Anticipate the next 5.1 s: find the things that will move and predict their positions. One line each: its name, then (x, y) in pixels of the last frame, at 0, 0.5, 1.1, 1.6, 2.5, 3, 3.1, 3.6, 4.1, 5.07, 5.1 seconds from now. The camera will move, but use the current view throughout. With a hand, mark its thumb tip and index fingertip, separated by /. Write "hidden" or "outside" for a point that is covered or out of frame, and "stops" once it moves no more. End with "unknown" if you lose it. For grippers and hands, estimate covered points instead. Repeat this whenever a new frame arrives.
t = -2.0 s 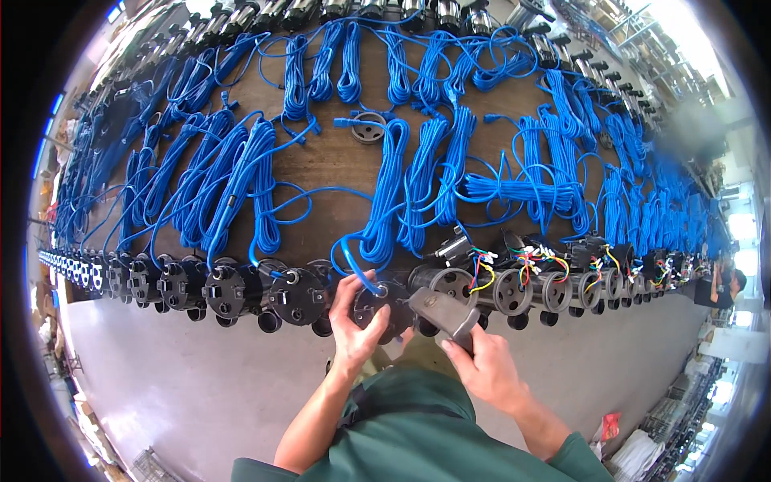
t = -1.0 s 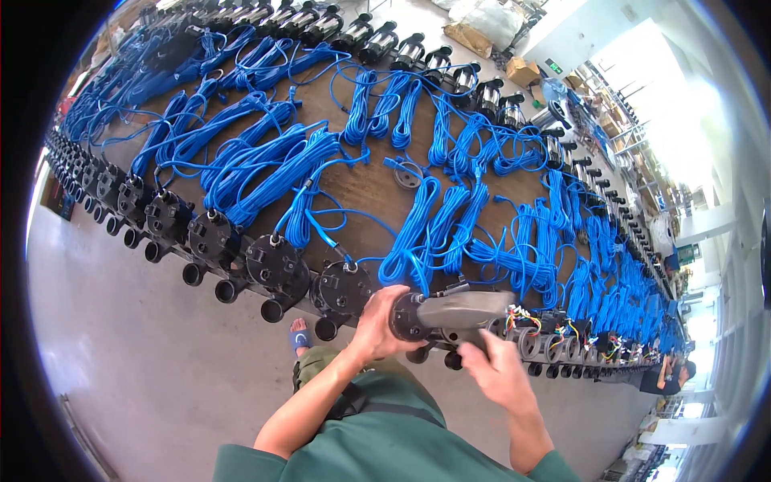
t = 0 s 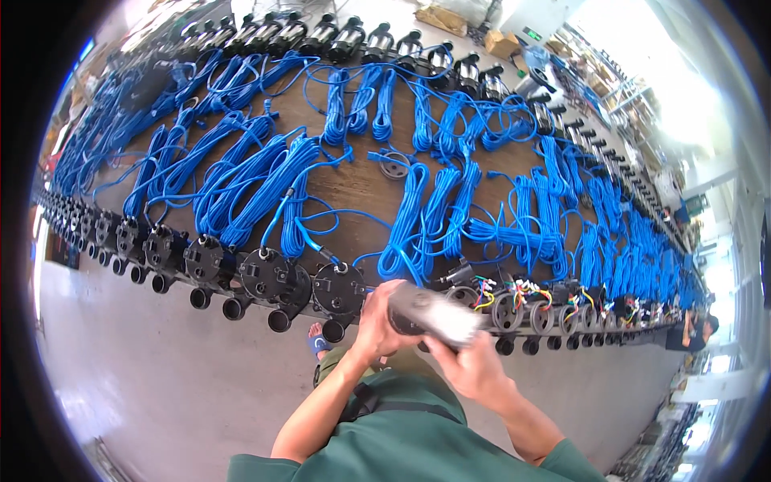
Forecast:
steel hammer: (438, 319) (493, 329) (514, 320) (456, 332) (486, 329) (486, 329) (483, 337) (481, 329) (423, 306) (492, 357) (494, 358)
black pump cap: (407, 312) (402, 313) (391, 313) (390, 318) (392, 314) (398, 310) (401, 309) (395, 313) (395, 307) (392, 311) (392, 314)
left hand: (422, 335)/(405, 284) (387, 358)/(358, 323) (390, 346)/(386, 331) (386, 351)/(380, 328) (398, 347)/(384, 330) (400, 347)/(386, 330) (401, 349)/(387, 332) (393, 346)/(385, 339) (402, 340)/(392, 347) (390, 350)/(376, 347) (389, 351)/(376, 348)
right hand: (424, 339)/(432, 331) (470, 354)/(470, 363) (498, 342)/(484, 363) (452, 353)/(450, 372) (474, 352)/(469, 370) (473, 353)/(472, 369) (469, 361)/(470, 371) (465, 361)/(468, 370) (417, 334)/(412, 353) (467, 381)/(469, 386) (466, 380)/(468, 386)

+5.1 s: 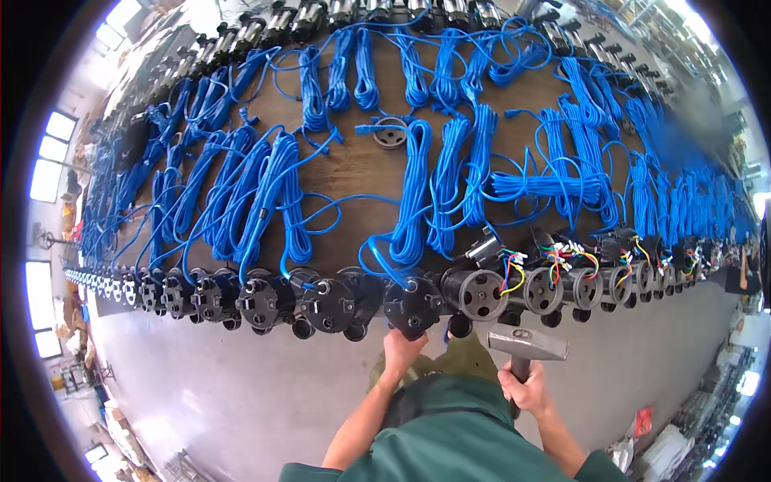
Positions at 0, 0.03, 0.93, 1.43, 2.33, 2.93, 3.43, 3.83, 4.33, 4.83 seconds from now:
steel hammer: (525, 348) (526, 351) (588, 316) (585, 278) (599, 279) stops
black pump cap: (485, 251) (485, 251) (485, 251) (456, 234) (486, 213) (549, 259) (532, 227) (517, 250) (498, 265) (498, 266)
left hand: (427, 333)/(413, 330) (426, 334)/(413, 332) (437, 361)/(422, 349) (473, 233)/(459, 238) (487, 250)/(478, 219) (438, 142)/(444, 141) (465, 186)/(425, 164) (509, 290)/(525, 289) (492, 284)/(472, 249) (488, 284)/(452, 249)
right hand: (499, 373)/(503, 377) (498, 374)/(501, 379) (583, 333)/(599, 330) (595, 291)/(606, 269) (491, 177)/(474, 191) (550, 208)/(532, 229) (549, 185)/(532, 195) (515, 200)/(506, 219) (504, 223)/(495, 236) (511, 227)/(501, 235)

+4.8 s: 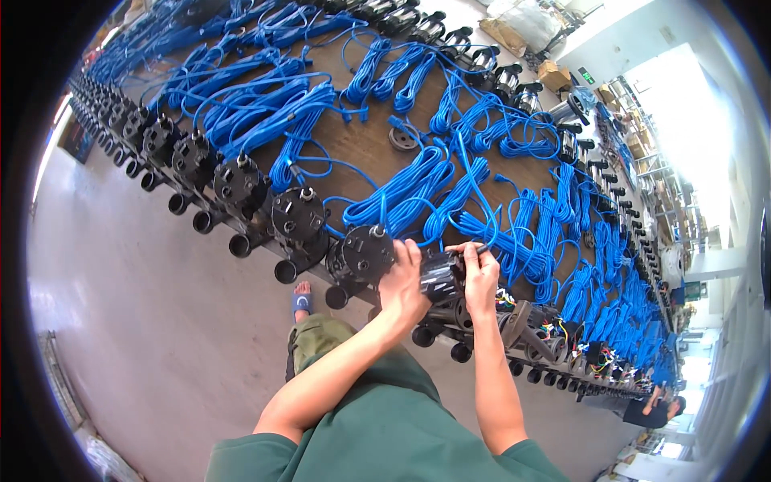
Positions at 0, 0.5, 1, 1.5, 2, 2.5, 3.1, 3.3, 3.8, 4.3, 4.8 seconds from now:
steel hammer: (518, 329) (518, 329) (518, 329) (518, 329) (518, 329) (511, 341) (477, 346) (469, 340) (518, 324) (533, 327) (444, 302)
black pump cap: (440, 277) (448, 277) (432, 283) (422, 288) (416, 284) (415, 289) (417, 289) (416, 288) (426, 290) (430, 291) (423, 290)
left hand: (423, 289)/(408, 244) (421, 294)/(422, 264) (413, 315)/(403, 262) (407, 315)/(402, 259) (425, 288)/(423, 260) (425, 295)/(423, 263) (429, 292)/(424, 262) (426, 294)/(422, 264) (427, 327)/(428, 255) (434, 314)/(428, 260) (427, 317)/(424, 262)
right hand: (469, 244)/(456, 249) (478, 248)/(465, 252) (458, 255)/(451, 255) (441, 263)/(439, 262) (536, 335)/(547, 313) (514, 360)/(526, 361) (465, 360)/(460, 363) (466, 359)/(465, 362) (492, 346)/(490, 344) (496, 348)/(492, 346) (439, 327)/(450, 328)

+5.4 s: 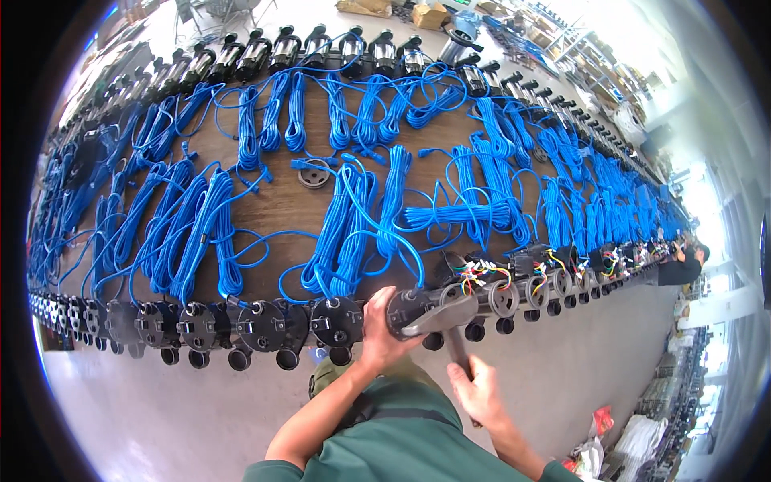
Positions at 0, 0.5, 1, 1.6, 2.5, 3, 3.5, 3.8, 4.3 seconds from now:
steel hammer: (443, 321) (421, 317) (422, 317) (466, 341) (485, 332) (477, 333) (470, 334) (478, 333) (441, 323)
black pump cap: (410, 313) (409, 314) (410, 312) (379, 342) (384, 335) (382, 333) (381, 334) (380, 336) (400, 318)
left hand: (421, 335)/(394, 290) (422, 338)/(394, 291) (423, 337)/(392, 289) (397, 357)/(384, 347) (406, 344)/(398, 334) (409, 354)/(387, 337) (403, 355)/(386, 341) (390, 375)/(360, 358) (426, 329)/(386, 293)
right hand: (448, 365)/(456, 375) (431, 357)/(441, 376) (435, 355)/(442, 364) (459, 360)/(463, 375) (464, 358)/(462, 370) (470, 355)/(472, 369) (462, 357)/(466, 367) (470, 354)/(476, 359) (448, 338)/(460, 335)

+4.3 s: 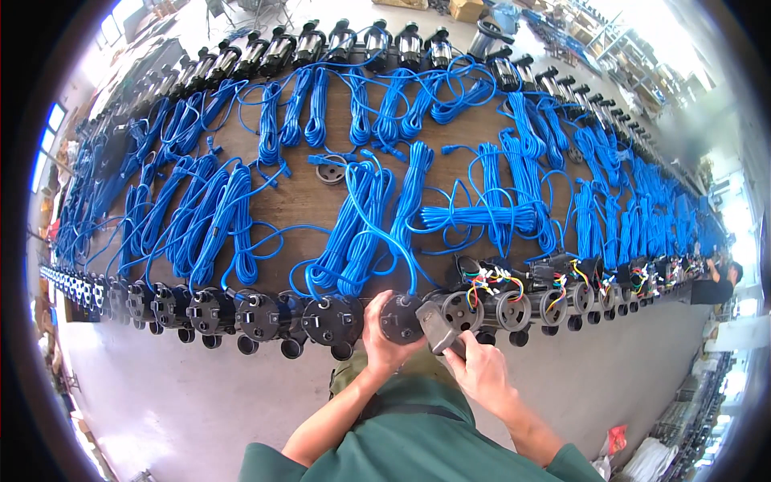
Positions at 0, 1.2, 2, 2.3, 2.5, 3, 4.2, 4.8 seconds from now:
steel hammer: (440, 330) (575, 294) (593, 295) stops
black pump cap: (466, 270) (417, 264) (467, 264) (484, 263) (493, 265) (475, 281) (459, 309) (448, 309)
left hand: (428, 333)/(389, 294) (441, 256)/(426, 264) (449, 269)/(452, 259) (478, 287)/(472, 264) (501, 301)/(475, 307) (467, 316)/(455, 306) (472, 334)/(430, 291) (461, 312)/(449, 285)
right hand: (444, 347)/(459, 345) (587, 306)/(594, 290) (509, 235)/(476, 249) (497, 247)/(484, 253) (505, 247)/(490, 248) (484, 256)/(477, 261) (466, 295)/(452, 293) (465, 234)/(451, 219)

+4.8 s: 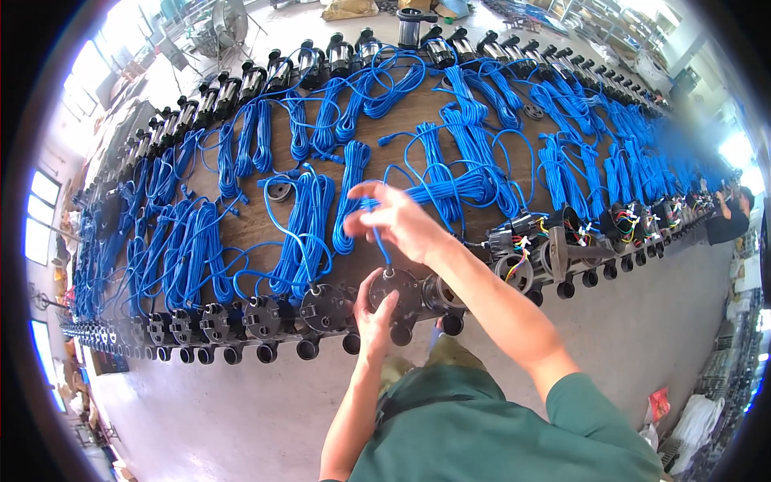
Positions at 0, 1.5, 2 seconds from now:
steel hammer: (564, 253) (460, 334) (451, 297)
right hand: (363, 214)/(352, 203) (457, 356)/(468, 351) (455, 325)/(462, 315)

